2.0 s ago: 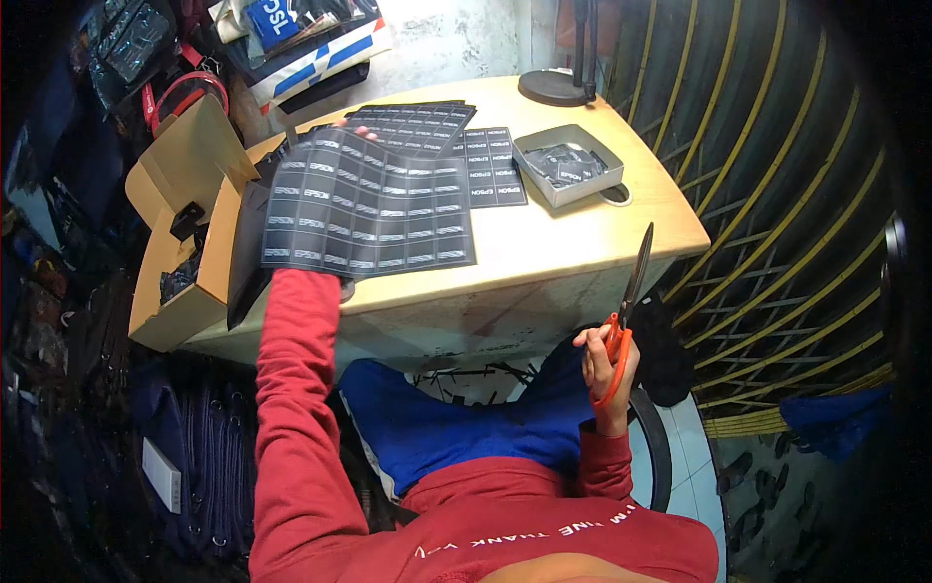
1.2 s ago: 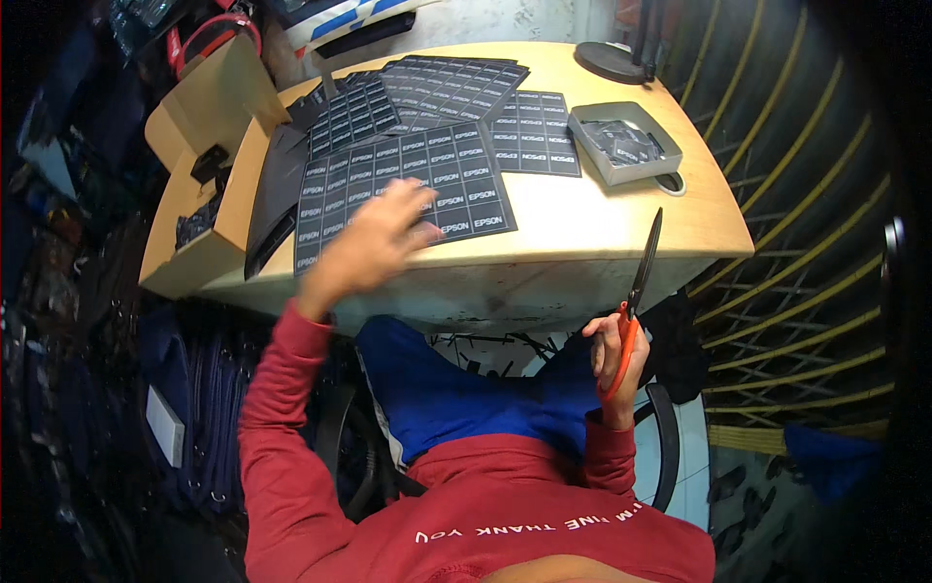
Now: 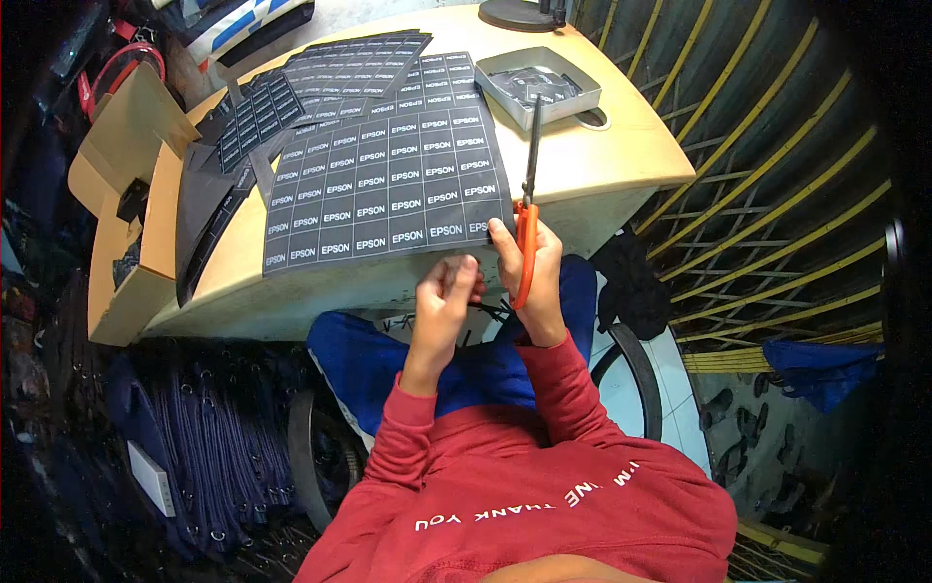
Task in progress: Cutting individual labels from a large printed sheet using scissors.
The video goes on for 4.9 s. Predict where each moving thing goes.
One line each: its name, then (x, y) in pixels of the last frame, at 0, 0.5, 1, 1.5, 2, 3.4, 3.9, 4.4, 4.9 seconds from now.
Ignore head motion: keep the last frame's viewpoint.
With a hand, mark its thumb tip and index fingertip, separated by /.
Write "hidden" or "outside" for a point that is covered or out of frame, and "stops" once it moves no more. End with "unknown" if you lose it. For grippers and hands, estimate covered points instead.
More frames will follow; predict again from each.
orange-handled scissors: (527, 204) (545, 315) (502, 331) (503, 309) stops
large black EPSON label sheet: (389, 187) (390, 193) (403, 196) stops
left hand: (471, 261)/(475, 265) (450, 234)/(460, 243) (475, 247)/(474, 243) (480, 255)/(478, 248) stops
right hand: (496, 220)/(502, 230) (529, 338)/(529, 343) (495, 356)/(484, 357) (503, 337)/(480, 330) (497, 332)/(479, 334) (496, 323)/(481, 337) (496, 323)/(484, 344) (488, 324)/(488, 344) (486, 324)/(489, 345)

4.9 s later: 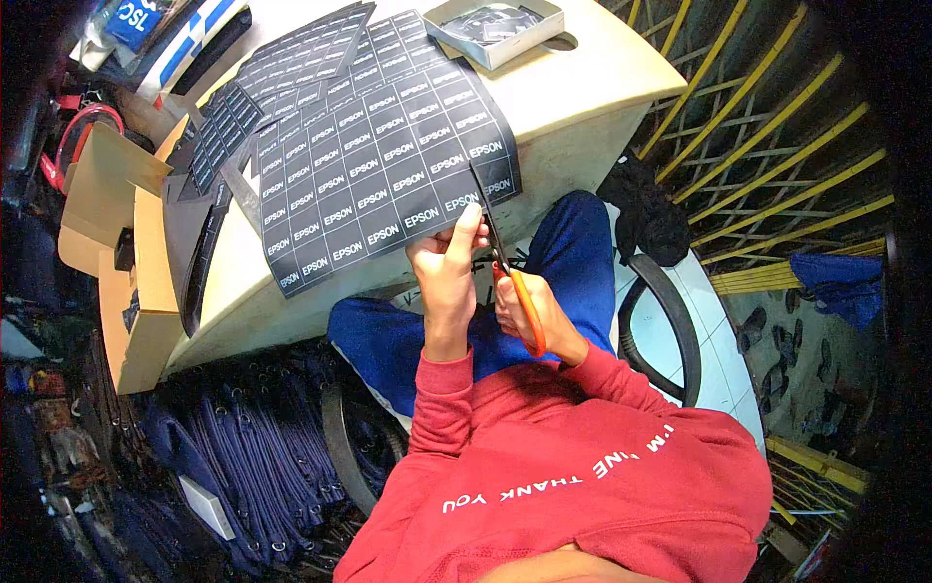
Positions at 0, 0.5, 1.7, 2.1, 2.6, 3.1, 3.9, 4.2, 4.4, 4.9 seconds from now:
orange-handled scissors: (504, 264) (500, 259) (500, 254) (499, 254) (500, 252) (500, 252) (501, 249) (504, 249) (506, 240) (506, 234)
left hand: (473, 210)/(468, 204) (473, 210)/(466, 204) (470, 217)/(466, 212) (471, 216)/(468, 212) (473, 223)/(469, 220) (477, 227)/(470, 221) (448, 208)/(451, 206) (453, 209)/(450, 209) (453, 216)/(452, 216) (455, 219)/(453, 219)
right hand: (496, 281)/(505, 302) (493, 281)/(496, 295) (493, 262)/(496, 292) (491, 268)/(492, 293) (492, 262)/(489, 287) (493, 256)/(487, 287) (492, 256)/(495, 289) (488, 258)/(492, 280) (491, 252)/(492, 271) (501, 241)/(496, 269)

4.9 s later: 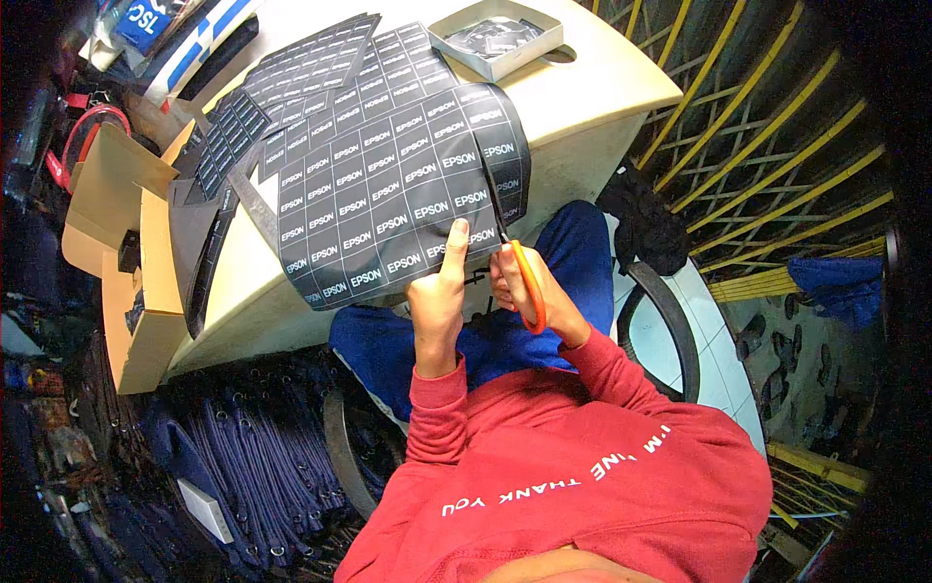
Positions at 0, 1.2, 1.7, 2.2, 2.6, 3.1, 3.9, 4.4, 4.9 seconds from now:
orange-handled scissors: (508, 242) (507, 231) (507, 227) (508, 224) (512, 213) (511, 206) (507, 198) stops
large black EPSON label sheet: (398, 191) (397, 193) (395, 194) (394, 195) (402, 200) (406, 204) (403, 200) (414, 201) (439, 170)
right hand: (503, 248)/(498, 277) (496, 238)/(497, 267) (494, 231)/(494, 266) (494, 231)/(498, 266) (502, 217)/(501, 254) (504, 209)/(500, 251) (496, 202)/(504, 241) (489, 201)/(504, 233) (494, 204)/(505, 230)

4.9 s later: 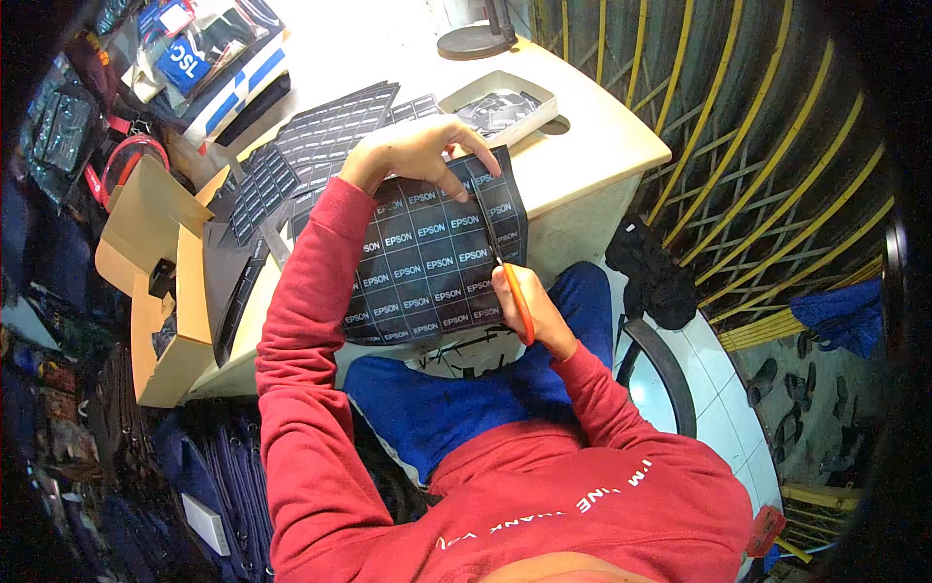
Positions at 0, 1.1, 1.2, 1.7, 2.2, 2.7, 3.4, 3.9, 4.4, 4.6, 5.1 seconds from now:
orange-handled scissors: (502, 265) (504, 262) (506, 262) (547, 274) (433, 240) (367, 165) (397, 172) (471, 251) (455, 246) (435, 257) (453, 249)
large black EPSON label sheet: (422, 254) (427, 255) (427, 255) (360, 246) (360, 246) (361, 216) (367, 207) stops
narrow black EPSON label strip: hidden (505, 213) (507, 210) (368, 123) (304, 201) (311, 343) (326, 297) (391, 291) (383, 252) (391, 239) (405, 237)
left hand: (458, 200)/(497, 173) (459, 216)/(499, 184) (452, 210)/(492, 177) (339, 127)/(334, 102) (286, 198)/(270, 177) (290, 336)/(267, 331) (308, 293)/(295, 267) (383, 272)/(376, 249) (379, 209)/(370, 181) (383, 196)/(372, 171) (382, 250)/(367, 247)
right hand: (491, 271)/(503, 293) (496, 268)/(512, 294) (499, 267)/(515, 293) (547, 285)/(544, 316) (430, 269)/(444, 234) (381, 184)/(391, 164) (395, 200)/(419, 183) (423, 296)/(450, 292) (432, 287)/(442, 273) (422, 297)/(436, 271) (429, 280)/(446, 277)

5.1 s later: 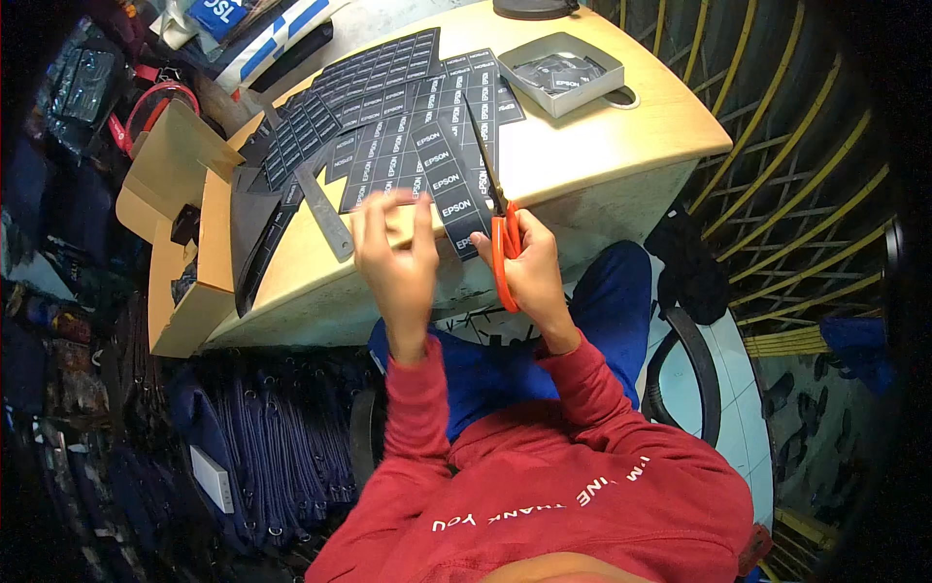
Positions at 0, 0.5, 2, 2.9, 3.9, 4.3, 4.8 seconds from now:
orange-handled scissors: (501, 207) (553, 247) (531, 324) stops
narrow black EPSON label strip: (450, 189) (445, 186) (458, 207) (457, 208) (444, 214) (458, 221) (459, 221)
left hand: (425, 201)/(408, 196) (469, 236)/(476, 243) (495, 266)/(494, 266) (493, 268)/(494, 268) (470, 250)/(474, 251) (485, 260)/(487, 267) (484, 262)/(488, 266)
right hand: (473, 237)/(491, 236) (526, 270)/(541, 279) (528, 341)/(526, 355) (523, 339)/(531, 360) (520, 348)/(533, 365) (518, 345)/(521, 361) (516, 339)/(520, 359)

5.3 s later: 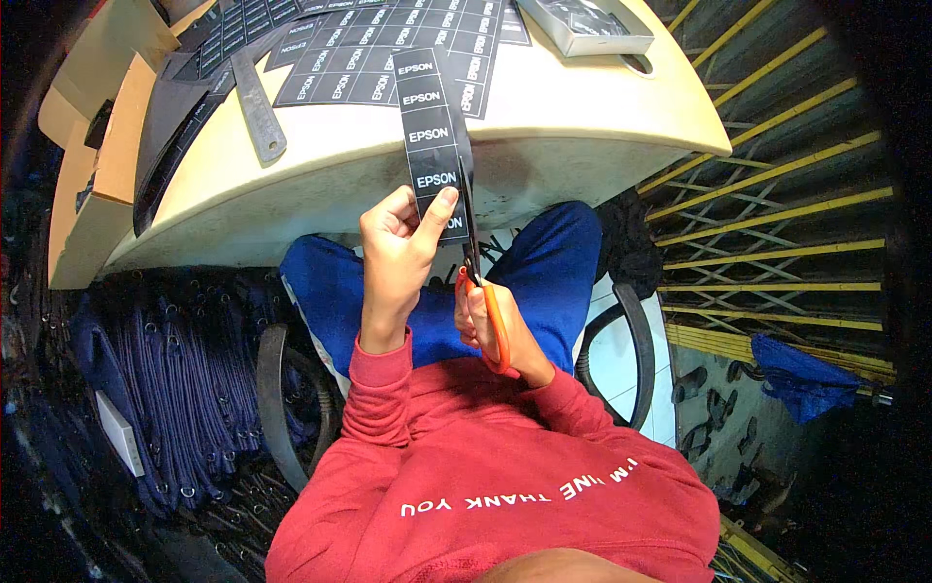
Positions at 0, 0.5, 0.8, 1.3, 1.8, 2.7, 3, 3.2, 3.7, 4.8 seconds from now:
narrow black EPSON label strip: (431, 137) (427, 139) (428, 145) (436, 153) (444, 160) (437, 164) (439, 173) (446, 186) (449, 192) (451, 195)
left hand: (450, 194)/(452, 200) (445, 171)/(447, 175) (447, 174)/(449, 178) unknown

